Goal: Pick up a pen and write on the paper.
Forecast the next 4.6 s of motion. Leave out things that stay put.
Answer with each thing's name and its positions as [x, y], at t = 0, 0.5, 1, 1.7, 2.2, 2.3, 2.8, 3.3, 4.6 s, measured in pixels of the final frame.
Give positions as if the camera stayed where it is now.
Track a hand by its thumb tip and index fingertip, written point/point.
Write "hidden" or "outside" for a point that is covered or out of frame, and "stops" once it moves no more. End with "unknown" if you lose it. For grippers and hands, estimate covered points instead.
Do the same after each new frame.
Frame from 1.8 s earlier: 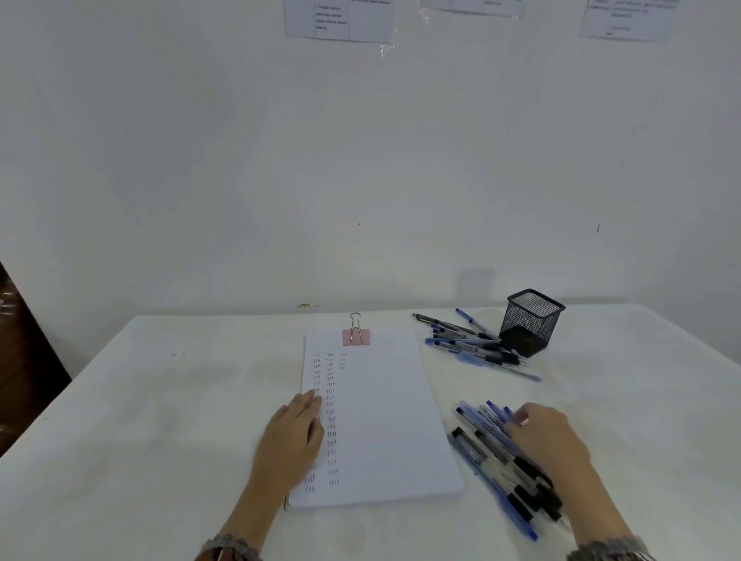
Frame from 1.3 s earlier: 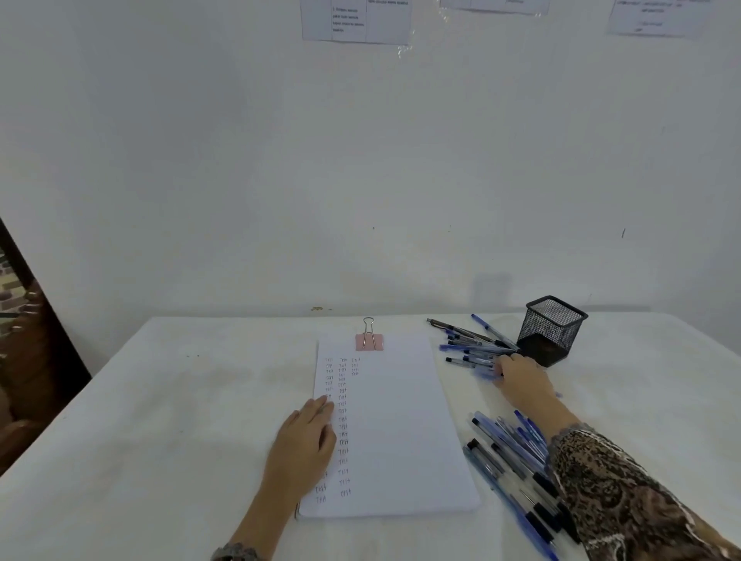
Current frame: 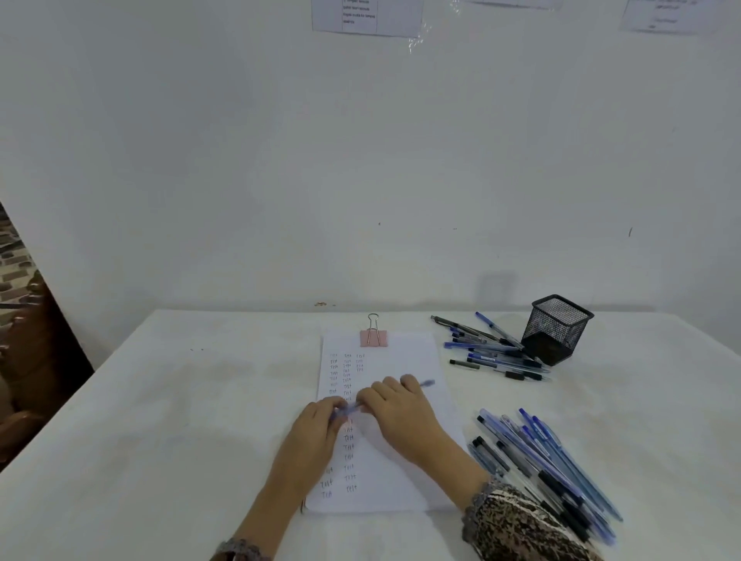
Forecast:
light blue capped pen: [384, 398] [384, 391] [387, 393] [391, 405] [404, 332] [400, 333] [381, 341] [383, 339] [376, 344]
left hand: [341, 409]/[345, 398] [337, 408]/[343, 398] [339, 407]/[345, 399] [341, 406]/[344, 382] [341, 416]/[332, 378] stops
right hand: [367, 397]/[367, 405] [410, 376]/[412, 375] [417, 377]/[418, 379] [408, 395]/[398, 396] [371, 341]/[379, 337] [365, 342]/[376, 338] [362, 361]/[373, 353] [364, 360]/[375, 355] [375, 349]/[371, 365]

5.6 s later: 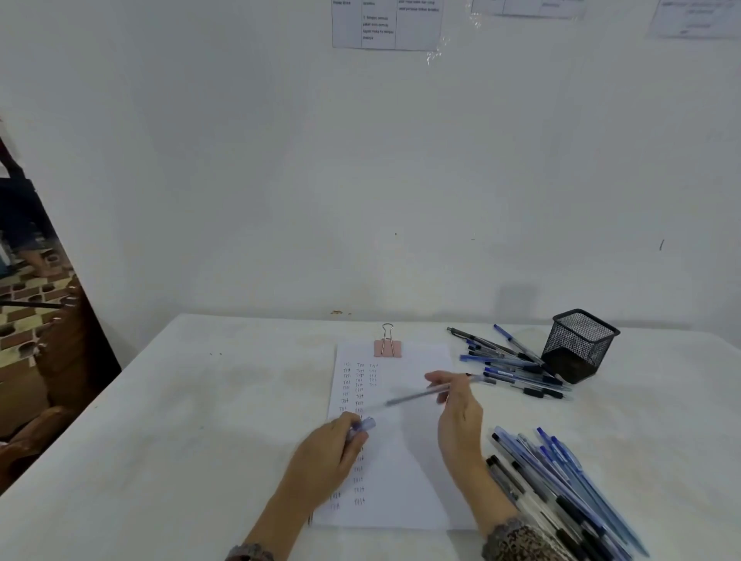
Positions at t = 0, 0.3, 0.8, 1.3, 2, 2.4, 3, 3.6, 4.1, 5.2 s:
light blue capped pen: [419, 394] [421, 416] [397, 418] [450, 404] [547, 452] stops
black pen with rubber grip: [508, 385] [508, 385] [508, 385] [508, 385] [508, 385] [487, 383] [445, 395] [425, 364] [400, 364] [401, 363]
left hand: [366, 425]/[363, 421] [364, 426]/[362, 421] [364, 431]/[368, 429] [361, 434]/[358, 408] [352, 436]/[353, 413] [351, 433]/[355, 410] [345, 435]/[339, 390] [347, 430]/[341, 389] [351, 447]/[348, 438] [344, 432]/[341, 388]
right hand: [454, 369]/[426, 381] [437, 398]/[418, 415] [408, 399]/[390, 418] [452, 415]/[453, 406] [528, 392]/[517, 390] [480, 375]/[481, 372] [496, 377]/[471, 363] [396, 353]/[397, 350] [379, 377]/[393, 373] [381, 376]/[393, 375]

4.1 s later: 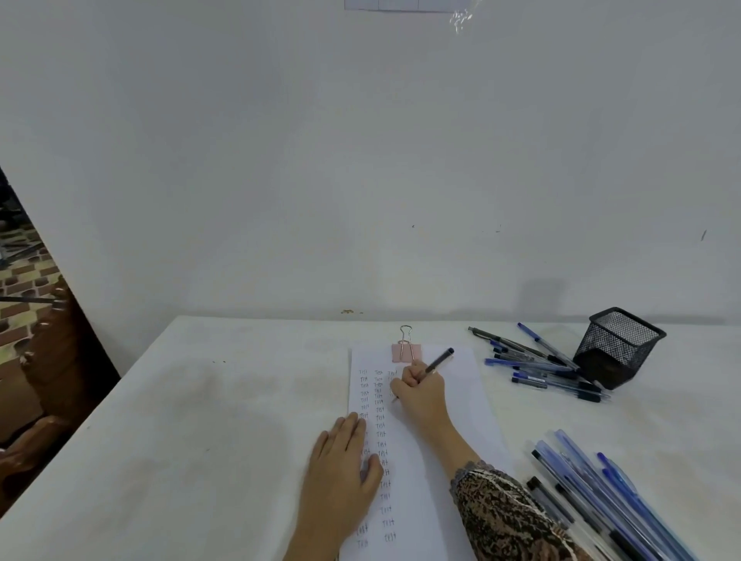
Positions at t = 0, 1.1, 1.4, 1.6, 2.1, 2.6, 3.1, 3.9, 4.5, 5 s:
black pen with rubber grip: [424, 372] [425, 372] [427, 374] [432, 375] [414, 373] [394, 448] [511, 442] [602, 469] stops
clear pen with black grip: [559, 389] [559, 389] [559, 389] [559, 389] [559, 389] [559, 389] [559, 389] [552, 387] [527, 353] [462, 359]
left hand: [375, 470]/[368, 455] [369, 458]/[359, 402] [367, 459]/[358, 400] [369, 457]/[359, 404] [375, 451]/[364, 414] [384, 449]/[385, 447] [358, 454]/[360, 435] [359, 458]/[349, 411] [358, 457]/[348, 411] [359, 455]/[349, 431]
right hand: [400, 388]/[418, 385] [403, 387]/[419, 388] [405, 384]/[419, 387] [406, 386]/[422, 386] [405, 371]/[391, 360] [395, 449]/[395, 436] [496, 429]/[494, 424] [557, 389]/[540, 375] [510, 337]/[520, 363] [493, 349]/[444, 345]

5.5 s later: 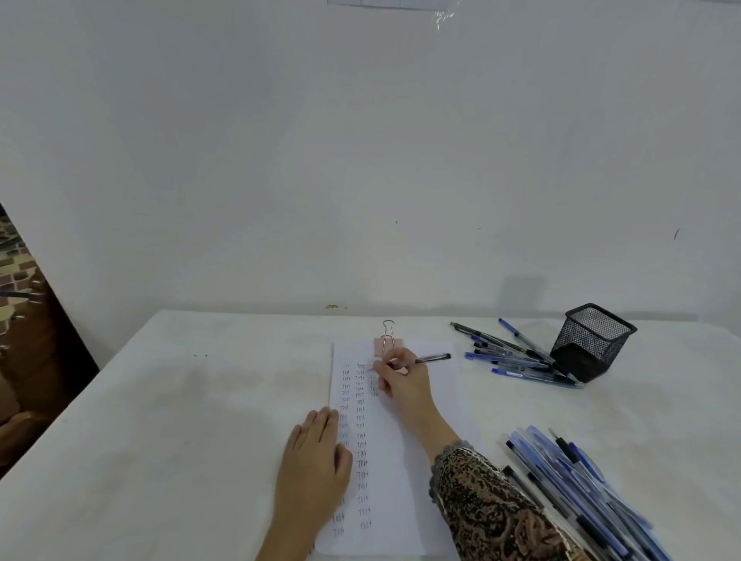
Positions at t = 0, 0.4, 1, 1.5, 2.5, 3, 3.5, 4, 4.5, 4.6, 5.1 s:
clear pen with black grip: [411, 362] [401, 368] [403, 368] [405, 370] [425, 390] [416, 447] [497, 417] hidden hidden hidden hidden
blue retractable pen: [535, 378] [535, 378] [535, 378] [535, 378] [535, 378] [535, 378] [535, 378] [535, 378] [510, 376] [507, 380] [540, 341]
left hand: [335, 450]/[332, 434] [337, 454]/[335, 438] [333, 447]/[329, 394] [333, 447]/[330, 395] [339, 446]/[331, 403] stops
right hand: [377, 369]/[387, 366] [378, 385]/[395, 382] [381, 384]/[399, 383] [385, 383]/[400, 384] [418, 392]/[408, 378] [409, 436]/[400, 431] [499, 417]/[494, 397] [566, 457]/[556, 447] [514, 371]/[504, 367] [510, 372]/[503, 369] [584, 299]/[548, 325]

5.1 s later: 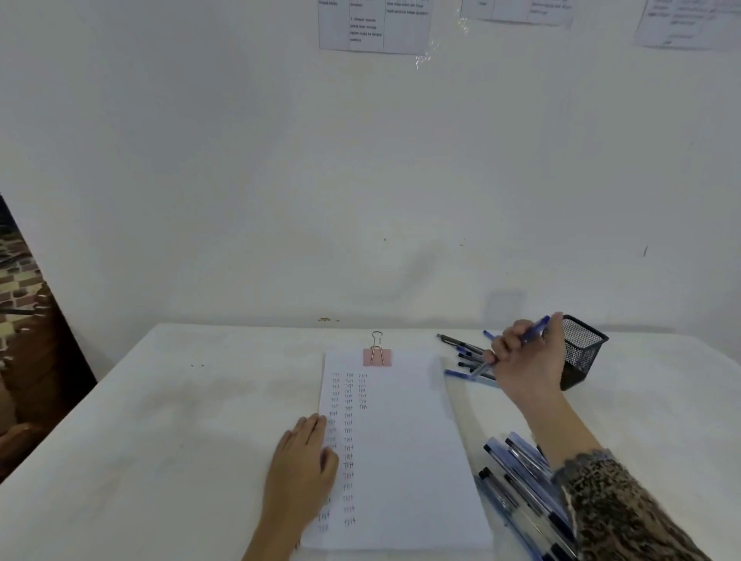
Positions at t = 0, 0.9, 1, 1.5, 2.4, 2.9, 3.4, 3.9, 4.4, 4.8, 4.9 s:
blue retractable pen: [511, 346] [411, 379] [406, 380] [396, 385] [395, 387] [397, 386] [413, 386] [442, 421] [528, 451] hidden hidden
right hand: [549, 307]/[517, 331] [382, 374]/[396, 373] [376, 381]/[388, 377] [373, 400]/[389, 390] [371, 400]/[388, 397] [374, 400]/[390, 396] [394, 367]/[400, 392] [459, 398]/[444, 385] [526, 450]/[521, 435] [517, 436]/[514, 430] [507, 393]/[500, 393]

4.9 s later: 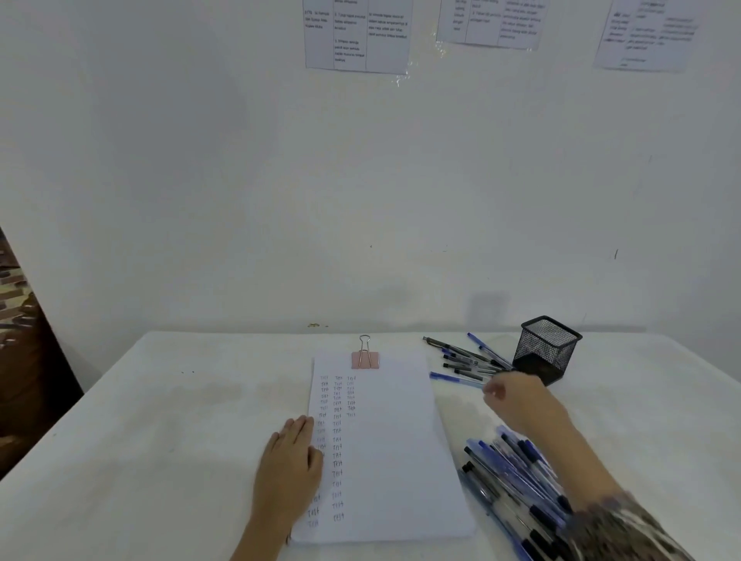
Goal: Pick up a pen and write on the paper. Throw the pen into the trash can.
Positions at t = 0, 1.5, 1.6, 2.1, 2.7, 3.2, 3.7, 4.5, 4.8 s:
blue pen with light blue barrel: [465, 382] [375, 393] [374, 394] [381, 394] [377, 392] [376, 396] [400, 399] [442, 490] outside
left hand: [310, 445]/[305, 414] [307, 445]/[307, 408] [307, 441]/[307, 407] [310, 437]/[308, 406] [310, 438]/[308, 406] [309, 438]/[307, 406] [308, 441]/[308, 409] [300, 483]/[305, 450] outside/[344, 518]
right hand: [487, 390]/[481, 390] [354, 412]/[370, 406] [353, 414]/[370, 408] [357, 410]/[374, 407] [358, 409]/[372, 406] [360, 409]/[373, 408] [415, 376]/[391, 393] [443, 457]/[427, 450] outside/[473, 550]

